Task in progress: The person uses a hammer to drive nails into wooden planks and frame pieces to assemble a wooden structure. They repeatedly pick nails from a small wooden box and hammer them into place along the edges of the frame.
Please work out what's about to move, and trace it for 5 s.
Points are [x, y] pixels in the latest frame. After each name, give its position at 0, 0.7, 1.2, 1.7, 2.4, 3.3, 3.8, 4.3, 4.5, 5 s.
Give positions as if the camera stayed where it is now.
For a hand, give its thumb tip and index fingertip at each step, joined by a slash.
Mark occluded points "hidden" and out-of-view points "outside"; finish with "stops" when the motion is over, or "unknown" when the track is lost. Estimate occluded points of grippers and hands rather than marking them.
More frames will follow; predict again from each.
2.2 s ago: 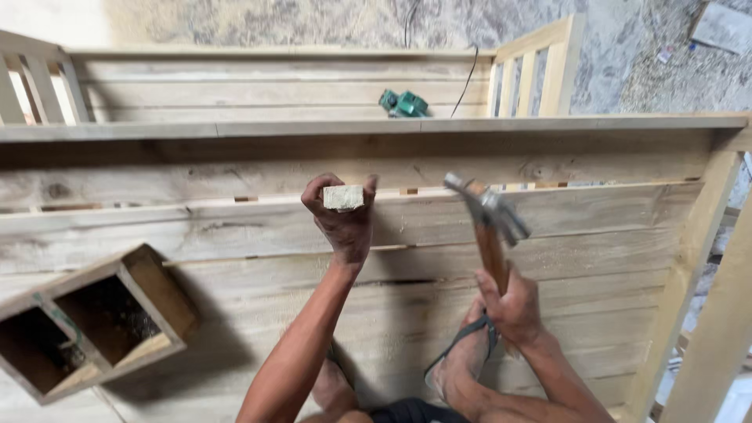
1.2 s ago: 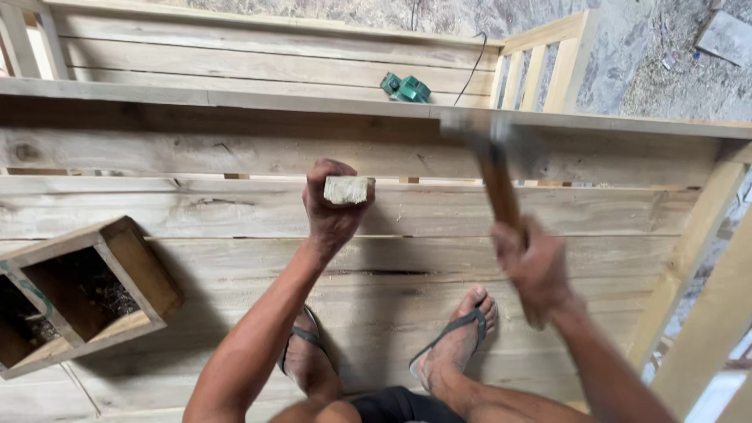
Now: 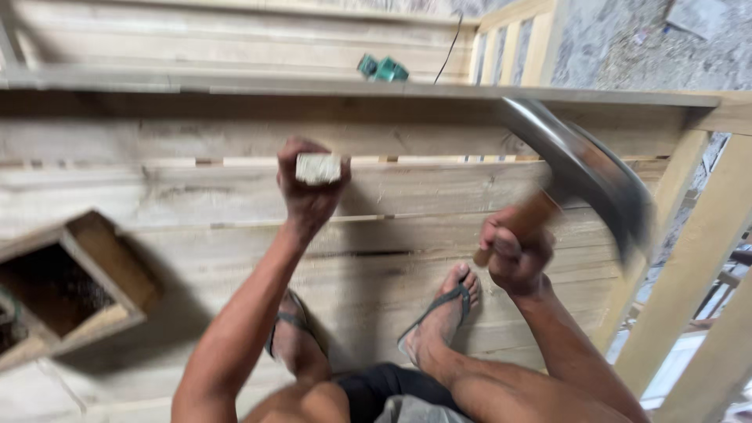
claw hammer with wooden handle: [558, 188] [456, 156] [442, 155] [419, 143] [176, 198] [312, 140] [326, 159] [337, 171] [328, 176] [275, 179]
small wooden block: [318, 168] [341, 146] [12, 164] [96, 150] [102, 157] [200, 320] [217, 320] stops
thin metal nail: hidden hidden hidden hidden hidden hidden hidden hidden [202, 175] [215, 157]
left hand: [348, 158]/[313, 149] [360, 153]/[323, 125] [77, 129]/outside [98, 130]/[47, 139] [114, 128]/[59, 144] [240, 285]/[187, 257] [17, 289]/[12, 285] [150, 218]/[138, 202] [212, 163]/[214, 155] [221, 158]/[215, 147]
right hand: [479, 217]/[476, 218] [456, 193]/[466, 190] [439, 187]/[453, 184] [421, 187]/[439, 193] [216, 217]/[227, 207] [326, 198]/[343, 197] [346, 215]/[367, 208] [345, 216]/[365, 207] [333, 218]/[355, 215] [298, 218]/[319, 210]

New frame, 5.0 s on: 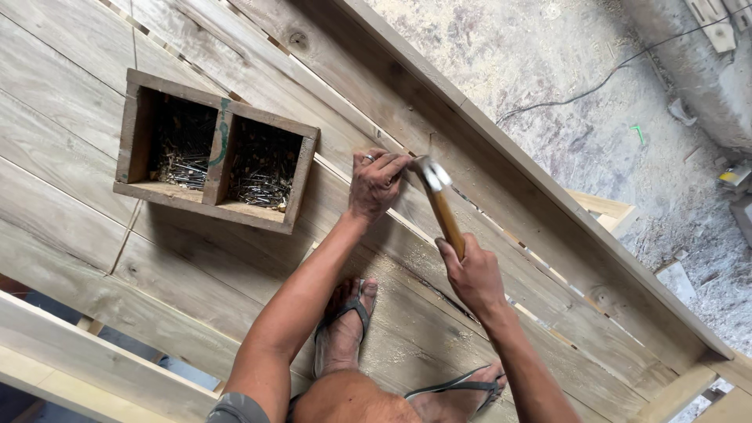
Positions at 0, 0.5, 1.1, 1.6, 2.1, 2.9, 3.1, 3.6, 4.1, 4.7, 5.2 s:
claw hammer with wooden handle: [442, 209] [481, 208] [506, 208] [568, 221] [464, 206] [451, 274] [461, 272] [523, 265] [488, 356] [505, 272] [510, 252]
small wooden block: [307, 279] [307, 279] [307, 279] [307, 279] [307, 279] [365, 152] [381, 171] [428, 206] [450, 211] [460, 201] [463, 200]
left hand: [406, 166]/[408, 157] [382, 155]/[389, 126] [381, 144]/[386, 115] [379, 148]/[384, 114] [332, 288]/[312, 238] [380, 168]/[361, 130] [397, 181]/[376, 149] [436, 217]/[425, 186] [455, 222]/[445, 192] [458, 215]/[459, 177] [469, 208]/[463, 169]
right hand: [441, 247]/[453, 252] [467, 241]/[474, 243] [472, 256]/[474, 264] [498, 273]/[493, 272] [442, 233]/[450, 236] [453, 302]/[460, 296] [459, 302]/[464, 298] [509, 309]/[514, 304] [495, 348]/[509, 323] [509, 310]/[516, 301] [520, 297]/[528, 286]

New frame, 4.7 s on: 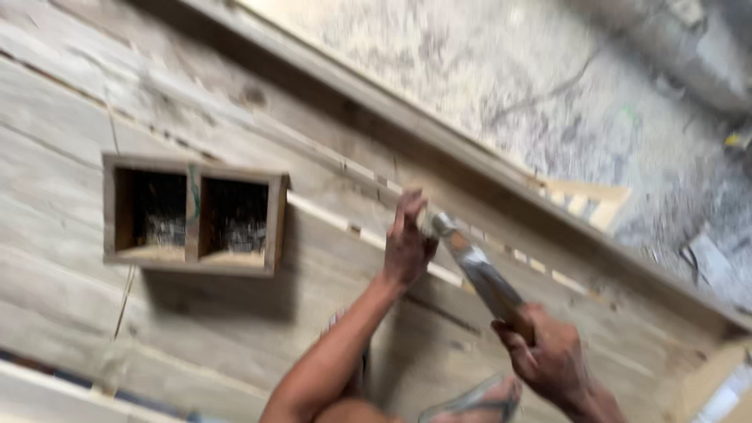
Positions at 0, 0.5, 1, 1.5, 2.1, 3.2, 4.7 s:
claw hammer with wooden handle: [488, 282] [488, 261] [505, 201] [448, 188] [468, 175] [501, 230] outside
small wooden block: [428, 220] [428, 219] [444, 216] [439, 216] [441, 210] [213, 352] [213, 352]
two-compartment wooden nail box: [195, 214] [195, 214] [195, 214] [195, 214] [195, 214] [195, 214] [97, 264]
left hand: [433, 232]/[423, 197] [441, 224]/[424, 189] [438, 226]/[413, 200] [438, 231]/[411, 197] [443, 221]/[412, 187] [249, 233]/[244, 232] [77, 290]/[76, 281]
right hand: [497, 320]/[504, 310] [504, 305]/[511, 293] [498, 244]/[498, 245] [469, 219]/[477, 220] [468, 211]/[476, 206] [513, 291]/[526, 286] [389, 72]/[402, 78]

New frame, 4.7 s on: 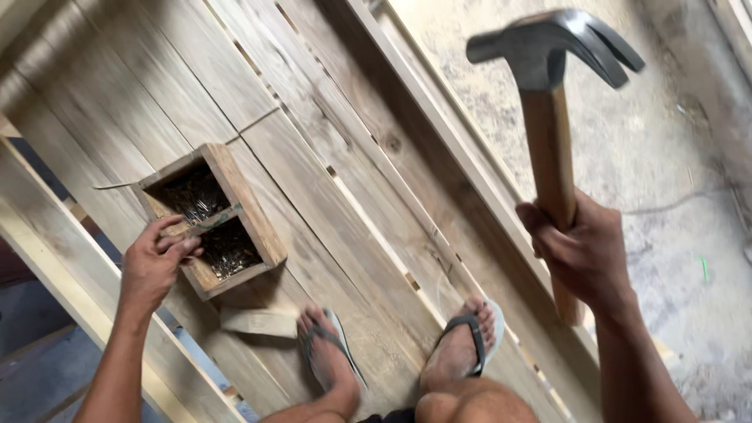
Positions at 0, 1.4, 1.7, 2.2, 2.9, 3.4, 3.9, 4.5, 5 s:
claw hammer with wooden handle: [546, 135] [486, 153] [437, 141] [493, 145] [452, 124] [362, 30] outside outside [373, 22]
left hand: [192, 237]/[192, 227] [393, 124]/[395, 110] [327, 113]/[335, 99] [300, 99]/[307, 98] outside [309, 0]/outside outside outside outside
right hand: [523, 210]/[532, 220] [459, 220]/[467, 219] [438, 193]/[448, 196] [468, 193]/[471, 200] [457, 169]/[467, 168] [363, 73]/[375, 82] [357, 45]/[366, 58] [334, 40]/[343, 52] [390, 50]/[407, 60]

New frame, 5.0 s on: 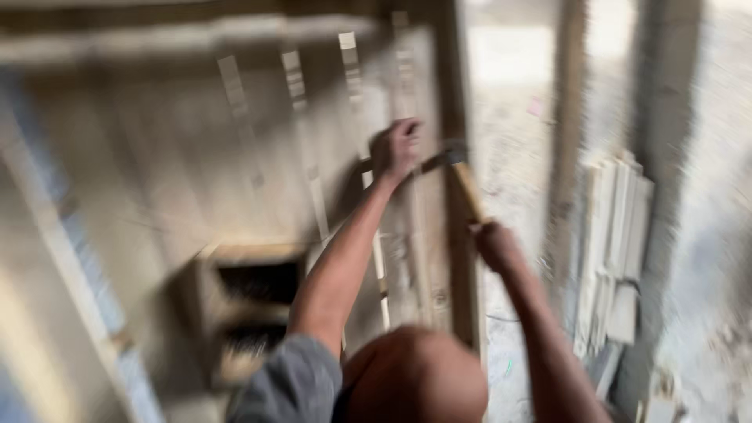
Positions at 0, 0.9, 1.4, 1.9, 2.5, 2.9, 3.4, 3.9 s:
claw hammer with wooden handle: [466, 188] [467, 171] [456, 203] [466, 145] [464, 59] [452, 59] [449, 61] [443, 63]
left hand: [418, 125]/[420, 121] [271, 350]/[266, 351] [290, 218]/[287, 218] outside [428, 8]/outside [362, 65]/[354, 28] [360, 69]/[352, 32] [350, 88]/[355, 57]
right hand: [472, 222]/[477, 232] [496, 207]/[508, 217] [455, 246]/[464, 253] [440, 199]/[442, 203] [442, 108]/[444, 114] [434, 108]/[435, 115] [434, 91]/[441, 103] [443, 86]/[432, 95]

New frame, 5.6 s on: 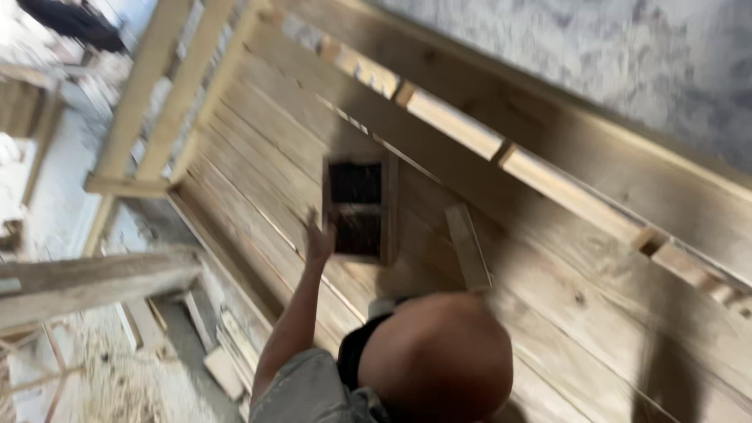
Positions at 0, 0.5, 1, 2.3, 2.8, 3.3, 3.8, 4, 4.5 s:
left hand: [330, 212]/[323, 195] [367, 246]/[369, 242] [444, 202]/[442, 199] outside outside outside outside outside outside

